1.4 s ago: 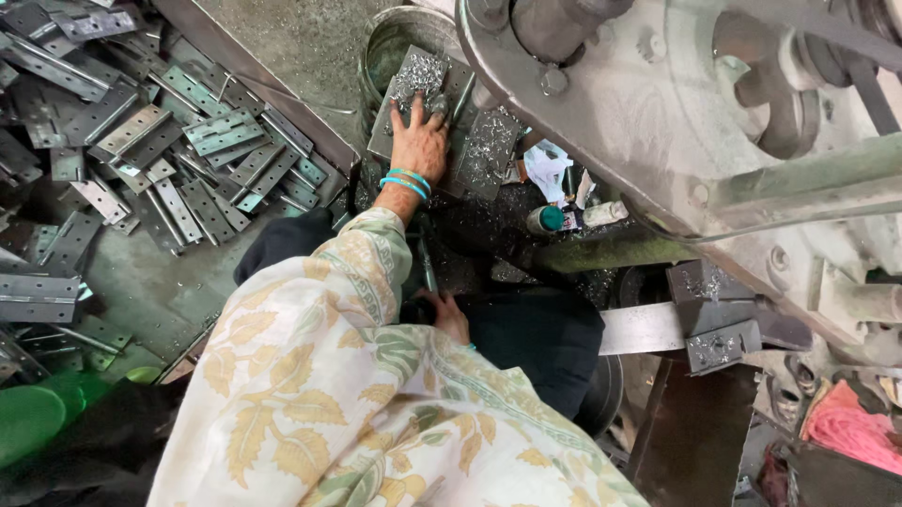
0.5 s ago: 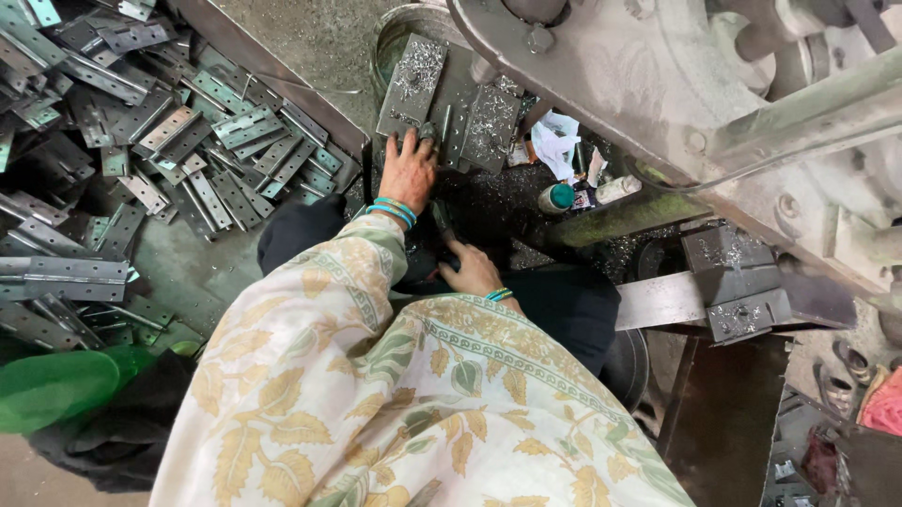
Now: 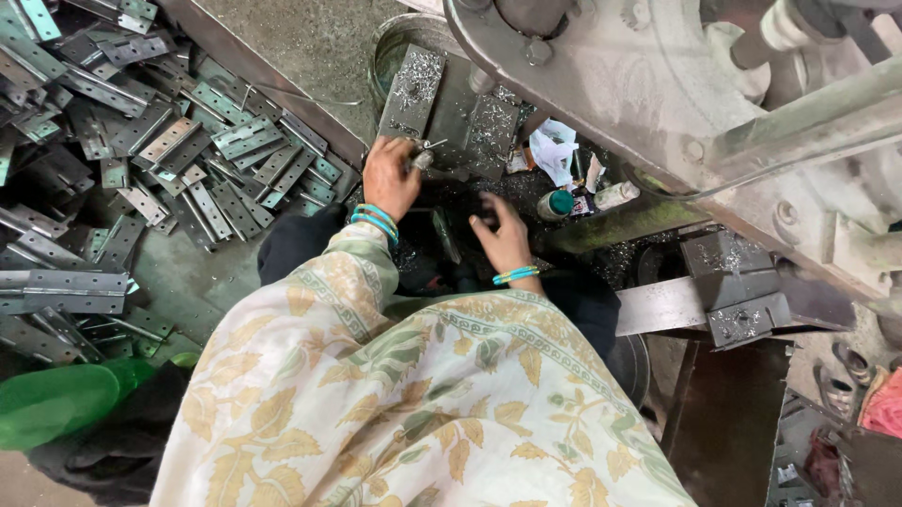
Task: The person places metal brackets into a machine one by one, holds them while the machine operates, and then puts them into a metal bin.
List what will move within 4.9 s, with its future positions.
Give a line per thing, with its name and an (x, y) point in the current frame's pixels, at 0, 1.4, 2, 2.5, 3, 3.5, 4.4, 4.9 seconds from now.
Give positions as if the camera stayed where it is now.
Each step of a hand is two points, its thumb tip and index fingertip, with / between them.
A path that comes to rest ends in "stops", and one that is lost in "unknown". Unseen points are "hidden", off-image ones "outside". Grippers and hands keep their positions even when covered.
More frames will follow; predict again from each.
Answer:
steel hinge bracket: (438, 155) (446, 128) (446, 115) (450, 113) (454, 92) (449, 90) stops
steel hinge bracket: hidden hidden hidden hidden hidden hidden (286, 177) (336, 133)
bent metal lever with black grip: (444, 234) (446, 257) (439, 262) (444, 266) (451, 246) (449, 253) (441, 232) (443, 238)
left hand: (422, 164)/(419, 147) (436, 159)/(436, 143) (435, 147)/(436, 130) (439, 138)/(439, 127) (445, 140)/(446, 120) (435, 151)/(437, 127) (294, 211)/(296, 183) (329, 169)/(341, 128)
right hand: (473, 221)/(484, 193) (443, 304)/(439, 274) (438, 308)/(435, 277) (441, 307)/(440, 281) (451, 293)/(451, 266) (450, 298)/(451, 264) (446, 276)/(443, 258) (442, 273)/(440, 256)

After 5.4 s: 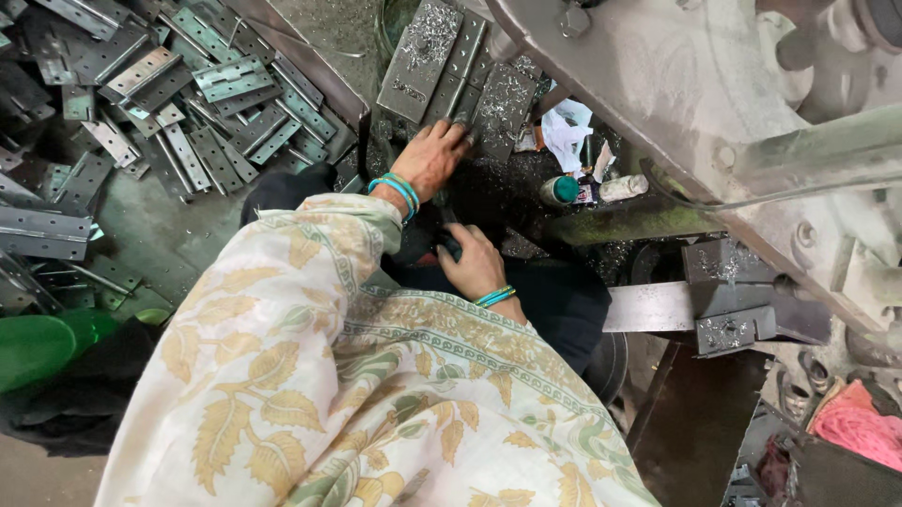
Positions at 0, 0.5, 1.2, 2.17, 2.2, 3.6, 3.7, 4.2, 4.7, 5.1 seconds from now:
steel hinge bracket: (454, 104) (453, 93) (457, 87) (468, 58) (467, 59) (445, 117) (439, 129) (471, 124) (451, 99) (450, 95)
bent metal lever with black grip: (448, 215) (438, 214) (441, 224) (433, 226) (437, 222) (432, 216) (432, 210) (433, 208) (433, 208) (429, 233)
left hand: (449, 161)/(466, 137) (442, 127)/(442, 111) (443, 119)/(446, 100) (447, 106)/(449, 85) (448, 106)/(450, 85) (425, 146)/(429, 129) (428, 144)/(434, 123) (433, 122)/(437, 95) (437, 140)/(442, 114) (434, 131)/(440, 108)
right hand: (438, 249)/(443, 229) (437, 255)/(438, 232) (439, 268)/(440, 242) (431, 277)/(436, 244) (433, 272)/(438, 240) (432, 249)/(448, 208) (443, 233)/(461, 193) (489, 157)/(502, 141) (453, 189)/(457, 166) (426, 281)/(426, 259)

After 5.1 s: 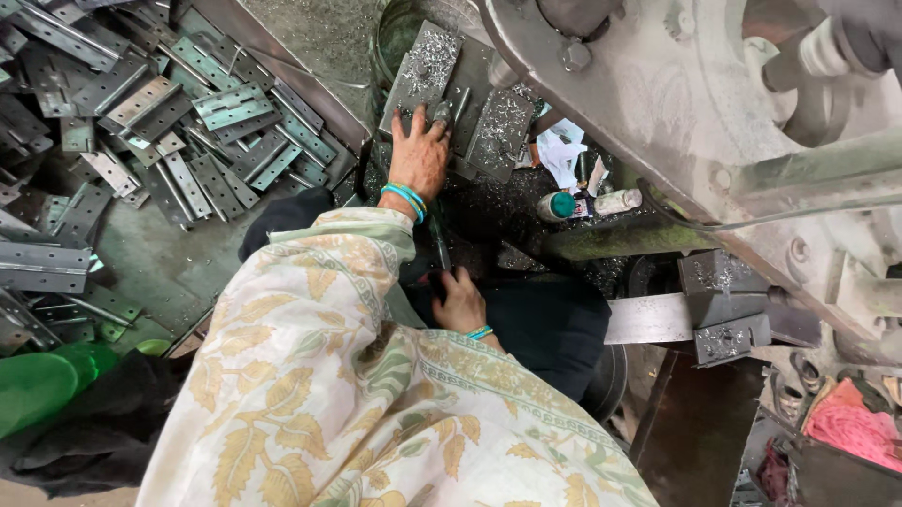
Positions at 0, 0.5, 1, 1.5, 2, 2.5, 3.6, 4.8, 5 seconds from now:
steel hinge bracket: (458, 115) (463, 117) (466, 112) (470, 98) (468, 82) (473, 69) stops
steel hinge bracket: hidden hidden hidden hidden hidden hidden (286, 148) (450, 125) (449, 122)
bent metal lever with black grip: (441, 251) (450, 234) (449, 238) (448, 241) (440, 249) (438, 256) (449, 229) stops
left hand: (442, 150)/(448, 127) (447, 153)/(445, 137) (449, 145)/(450, 131) (447, 132)/(451, 115) (450, 134)/(451, 116) (455, 129)/(458, 110) (273, 156)/(266, 125) (451, 176)/(450, 148) (451, 176)/(450, 151)
right hand: (436, 297)/(436, 275) (444, 277)/(450, 256) (443, 280)/(449, 255) (441, 284)/(447, 262) (433, 293)/(439, 268) (427, 303)/(433, 277) (445, 266)/(445, 250) stops

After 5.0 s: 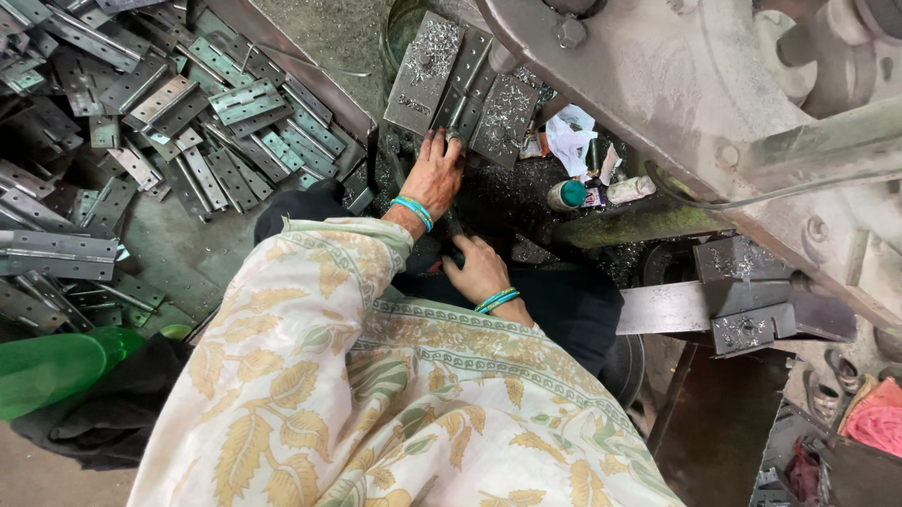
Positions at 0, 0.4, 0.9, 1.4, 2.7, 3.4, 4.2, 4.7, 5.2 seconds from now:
steel hinge bracket: (454, 117) (457, 113) (457, 117) (454, 127) (473, 155) (482, 172) (514, 258) (566, 399) hidden
left hand: (457, 170)/(456, 145) (456, 168)/(460, 139) (454, 170)/(458, 141) (452, 179)/(458, 152) (449, 164)/(450, 162) (456, 176)/(457, 176) (431, 169)/(436, 157) (393, 143)/(394, 136) (352, 140)/(351, 130)
right hand: (444, 260)/(453, 241) (443, 260)/(452, 240) (444, 260)/(450, 241) (440, 258)/(453, 229) (466, 189)/(459, 182) (474, 201)/(467, 190) (540, 278)/(528, 267) (597, 392)/(583, 384) outside

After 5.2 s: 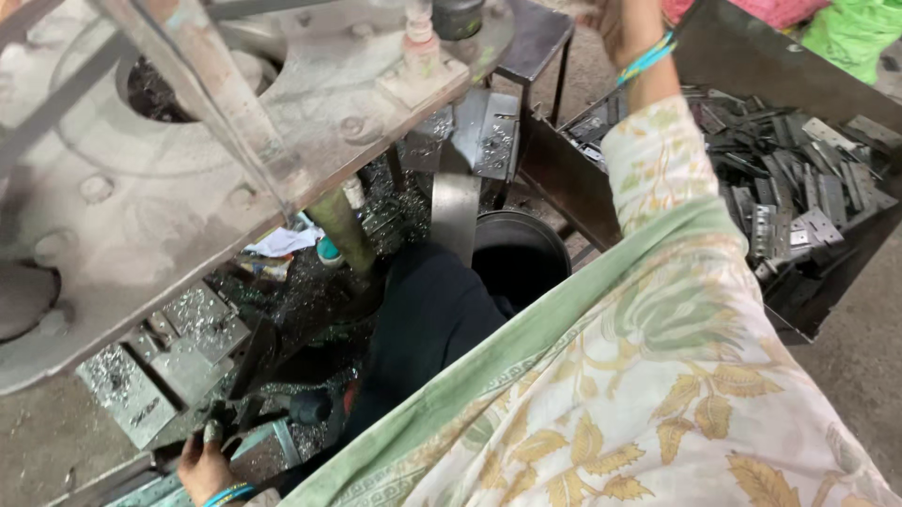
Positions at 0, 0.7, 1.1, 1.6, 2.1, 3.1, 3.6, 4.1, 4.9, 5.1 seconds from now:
steel hinge bracket: (152, 337) (152, 337) (152, 337) (152, 337) (152, 337) (152, 337) (152, 337) (152, 337) (149, 300) hidden
steel hinge bracket: hidden hidden hidden hidden hidden (131, 493) (226, 310) (237, 313) (227, 299) (219, 287)
bent metal lever with black grip: (275, 400) (275, 400) (300, 364) (306, 356) (302, 380) (304, 364) (305, 359) (300, 364) (331, 367) (326, 363)
left hand: (207, 420)/(202, 413) (157, 477)/(132, 473) (213, 492)/(178, 499) (244, 492)/(216, 487) (231, 491)/(209, 501) (176, 470)/(165, 460) (250, 344)/(239, 321) (263, 338)/(245, 326) (252, 328)/(237, 314) (247, 317)/(232, 304)
right hand: outside (486, 259)/(473, 253) (377, 366)/(348, 364) (360, 387)/(333, 378) (353, 389)/(333, 393) (349, 382)/(331, 387) (352, 380)/(332, 381) (339, 382)/(312, 352) (380, 389)/(345, 358) (376, 384)/(341, 358)

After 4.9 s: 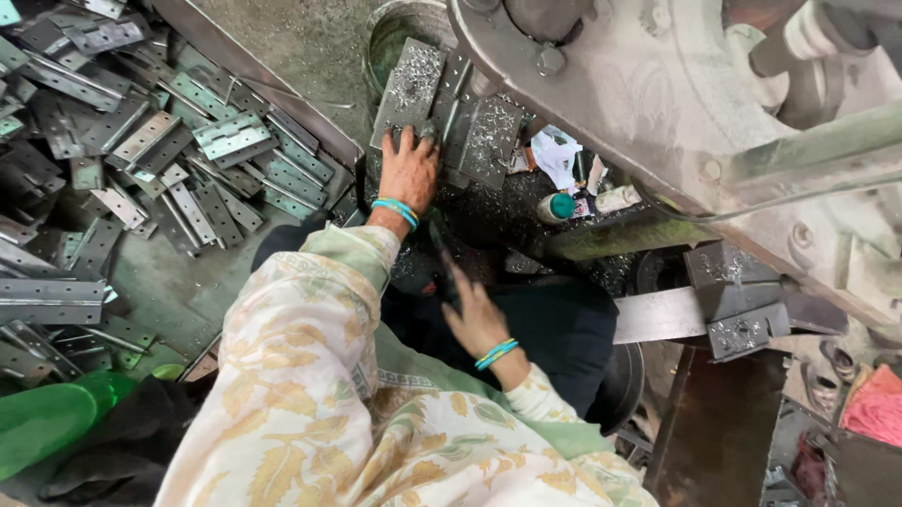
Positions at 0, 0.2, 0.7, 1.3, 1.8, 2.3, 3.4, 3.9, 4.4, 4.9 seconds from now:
steel hinge bracket: (447, 125) (452, 111) (459, 107) (457, 96) (459, 98) (461, 94) (430, 152) (462, 158) (447, 141) (442, 128)
bent metal lever with black grip: (444, 255) (445, 248) (450, 250) (450, 233) (445, 261) (438, 268) (453, 232) (453, 232) (453, 232) (434, 267)
left hand: (430, 161)/(433, 140) (435, 150)/(438, 129) (439, 135)/(444, 116) (440, 144)/(440, 121) (443, 143)/(442, 116) (445, 138)/(445, 109) (424, 163)/(422, 147) (421, 156)/(417, 132) (433, 172)/(433, 152) (431, 163)/(430, 148)
right hand: (445, 307)/(456, 262) (448, 301)/(453, 257) (452, 298)/(455, 261) (454, 274)/(456, 246) (444, 305)/(448, 267) (440, 326)/(442, 287) (477, 241)/(489, 209) (492, 177)/(498, 168) (461, 213)/(463, 193) (442, 327)/(435, 284)

